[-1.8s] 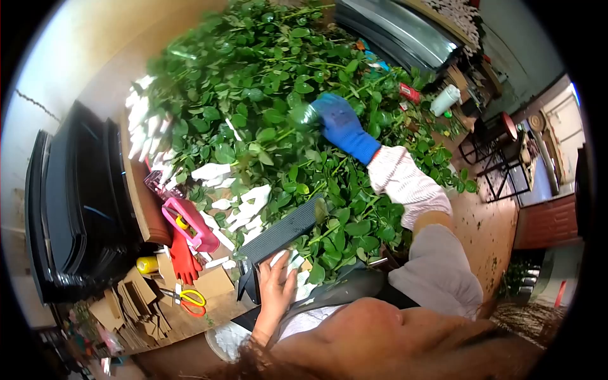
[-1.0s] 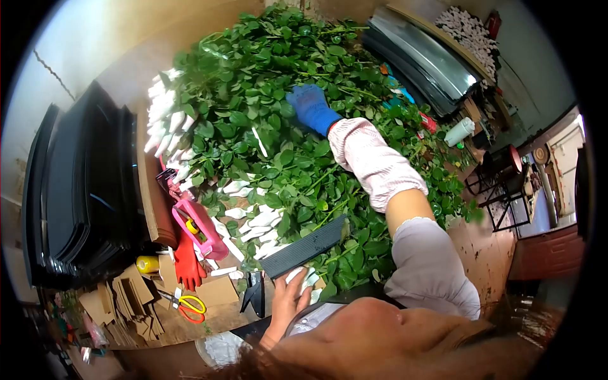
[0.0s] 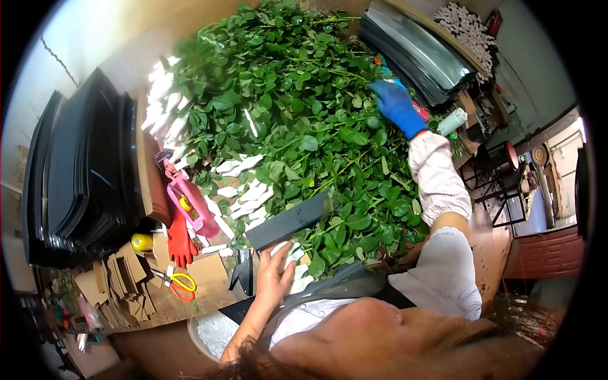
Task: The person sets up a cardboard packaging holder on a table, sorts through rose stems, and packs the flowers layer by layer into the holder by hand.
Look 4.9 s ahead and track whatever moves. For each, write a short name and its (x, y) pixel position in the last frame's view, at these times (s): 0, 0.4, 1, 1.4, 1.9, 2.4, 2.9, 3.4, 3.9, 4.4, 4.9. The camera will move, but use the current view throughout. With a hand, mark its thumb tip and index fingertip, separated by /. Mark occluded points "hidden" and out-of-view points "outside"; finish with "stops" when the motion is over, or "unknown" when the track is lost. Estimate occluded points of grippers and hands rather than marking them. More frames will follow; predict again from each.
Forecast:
long-stemmed pink rose: hidden hidden hidden hidden (292, 159) (319, 229) (296, 243) (298, 235) stops
leafy rose stem: hidden (286, 73) (292, 102) hidden hidden hidden hidden hidden hidden hidden hidden
white mesh bud sleeve: hidden hidden hidden hidden (231, 176) (280, 232) (276, 247) (235, 268) hidden hidden hidden
white mesh bud sleeve: hidden hidden hidden hidden hidden hidden hidden (283, 262) (283, 262) (277, 256) (239, 291)
left hand: (295, 264)/(289, 245) (295, 264)/(289, 246) (294, 264)/(288, 245) (295, 264)/(289, 245) (294, 264)/(282, 244) (293, 263)/(279, 248) (279, 251)/(274, 249) (242, 269)/(238, 266) (276, 252)/(269, 251) (271, 261)/(268, 264) (248, 276)/(243, 277)
right hand: (375, 100)/(369, 85) (332, 86)/(337, 74) (407, 118)/(404, 106) (401, 127)/(397, 113) (374, 141)/(362, 124) (394, 206)/(385, 187) (307, 244)/(312, 227) (310, 237)/(320, 226) (310, 239)/(316, 226) (310, 239)/(316, 226) (310, 247)/(314, 229)

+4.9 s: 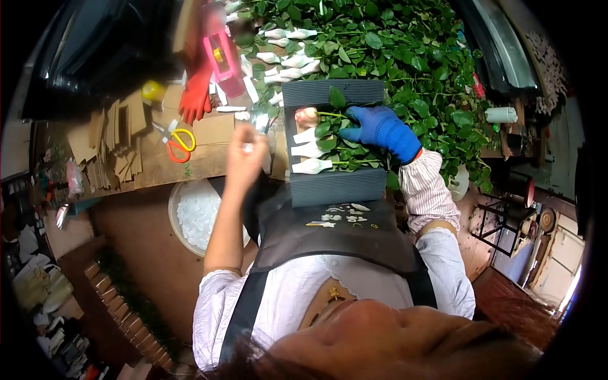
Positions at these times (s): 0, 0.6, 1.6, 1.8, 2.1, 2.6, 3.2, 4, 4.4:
white mesh bud sleeve: (307, 136) (242, 158) hidden hidden hidden hidden hidden hidden hidden
white mesh bud sleeve: (312, 166) (312, 166) (314, 165) (260, 164) hidden hidden hidden hidden hidden
left hand: (266, 134)/(258, 134) (256, 148)/(249, 155) (303, 159)/(297, 159) (251, 168)/(245, 173) (259, 178)/(254, 158) (304, 163)/(292, 118) (319, 161)/(301, 125) (315, 143)/(305, 133) (317, 136)/(307, 121)
right hand: (341, 133)/(350, 118) (350, 141)/(352, 120) (336, 165)/(342, 160) (339, 163)/(343, 160) (337, 162)/(341, 161) (338, 166)/(341, 163) (328, 160)/(331, 148) (326, 130)/(331, 120) (329, 137)/(333, 130)

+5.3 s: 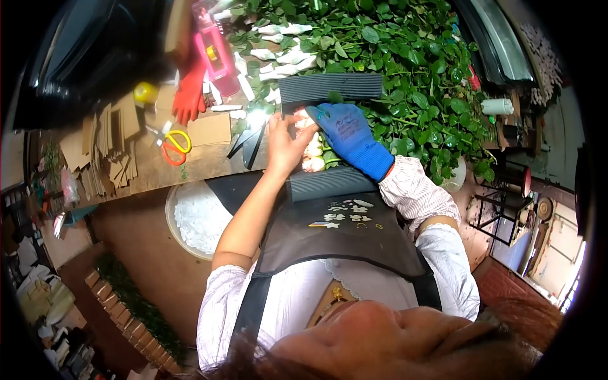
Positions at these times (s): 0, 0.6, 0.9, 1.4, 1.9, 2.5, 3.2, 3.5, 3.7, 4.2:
black corrugated wrapper: (333, 137) (333, 137) (333, 137) (333, 137) (333, 137) (338, 143) (338, 129) (338, 124) (337, 128) (330, 137)
brown cardboard divider: (209, 129) (214, 130) (202, 115) (313, 144) (329, 138) (321, 141) (324, 122) (314, 116) (314, 116) hidden
brown cardboard piece: hidden hidden hidden (339, 148) (219, 130) (219, 124) stops
left hand: (315, 129)/(298, 123) (212, 144)/(208, 114) (215, 130)/(190, 110) (304, 156)/(285, 134) (223, 135)/(204, 129) (324, 163)/(320, 114) (310, 128)/(314, 109) (318, 152)/(325, 141) (321, 162)/(331, 145) (323, 161)/(328, 146)
right hand: (325, 125)/(312, 110) (340, 135)/(333, 115) (341, 144)/(333, 122) (325, 146)/(321, 127) (345, 129)/(346, 137) (354, 167)/(355, 171) (348, 145)/(350, 125) (341, 128)/(342, 119) (344, 119)/(343, 106) (339, 137)/(323, 125)

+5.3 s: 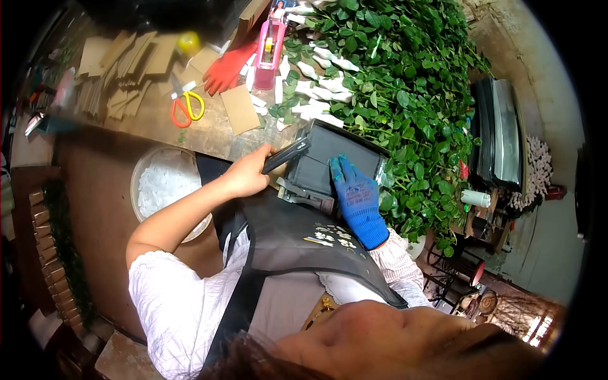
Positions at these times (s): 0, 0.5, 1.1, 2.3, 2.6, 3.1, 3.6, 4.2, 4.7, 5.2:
black corrugated wrapper: (335, 165) (332, 164) (326, 161) (349, 167) (352, 168) (347, 166) (343, 165) stops
black plier stapler: (286, 155) (284, 155) hidden (296, 158) (381, 188) (417, 185) (374, 202) (332, 174) (272, 143) (272, 143)
left hand: (268, 175)/(274, 156) (267, 173)/(273, 155) (261, 168)/(262, 164) (303, 185)/(295, 143) (338, 191)/(360, 155) (347, 190)/(368, 165) unknown
right hand: (344, 183)/(337, 159) (348, 183)/(336, 158) (348, 181)/(338, 158) (298, 213)/(322, 155) (361, 208)/(383, 178) (392, 194)/(394, 183) (366, 224)/(382, 206) (363, 211)/(368, 183) (396, 197)/(396, 182) (381, 200)/(382, 183)

